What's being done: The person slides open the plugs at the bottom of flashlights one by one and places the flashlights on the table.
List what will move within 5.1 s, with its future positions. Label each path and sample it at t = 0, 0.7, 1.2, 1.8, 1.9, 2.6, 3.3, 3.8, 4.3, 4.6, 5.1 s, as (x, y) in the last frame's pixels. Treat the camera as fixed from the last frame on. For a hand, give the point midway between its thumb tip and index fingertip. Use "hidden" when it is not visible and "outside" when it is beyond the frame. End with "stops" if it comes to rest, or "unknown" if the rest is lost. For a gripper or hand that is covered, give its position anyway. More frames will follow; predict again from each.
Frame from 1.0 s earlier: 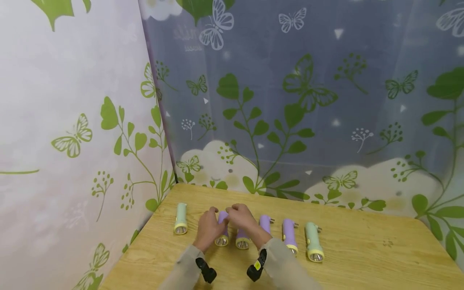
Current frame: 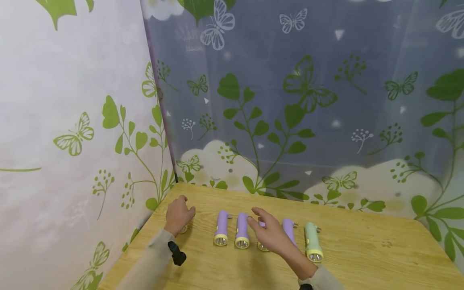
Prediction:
mint green flashlight: (183, 225) (182, 218) (182, 218) (183, 216) (185, 215) (198, 210) (216, 212) (228, 215) (238, 218) (244, 221) (253, 223)
left hand: (194, 201) (185, 211) (185, 211) (186, 206) (187, 204) (201, 199) (218, 202) (229, 204) (239, 207) (244, 210) (252, 211)
right hand: (249, 209) (258, 219) (263, 219) (266, 214) (265, 213) (267, 206) (265, 201) (261, 200) (257, 199) (254, 199) (252, 200)

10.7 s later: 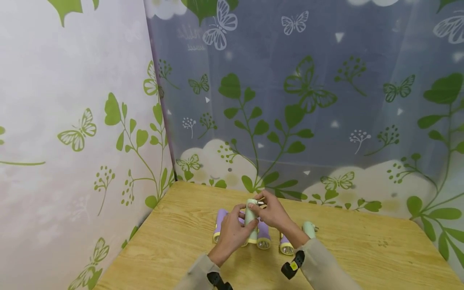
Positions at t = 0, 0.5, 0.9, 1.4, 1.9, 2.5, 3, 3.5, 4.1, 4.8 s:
mint green flashlight: (251, 221) (251, 221) (251, 220) (250, 220) (242, 222) (223, 220) (212, 218) (205, 218) (201, 218) (201, 219)
left hand: (251, 208) (251, 208) (251, 208) (250, 207) (242, 209) (224, 206) (214, 207) (206, 207) stops
right hand: (250, 201) (251, 201) (249, 199) (251, 198) (245, 207) (228, 206) (217, 206) (209, 206) (206, 204) (206, 203)

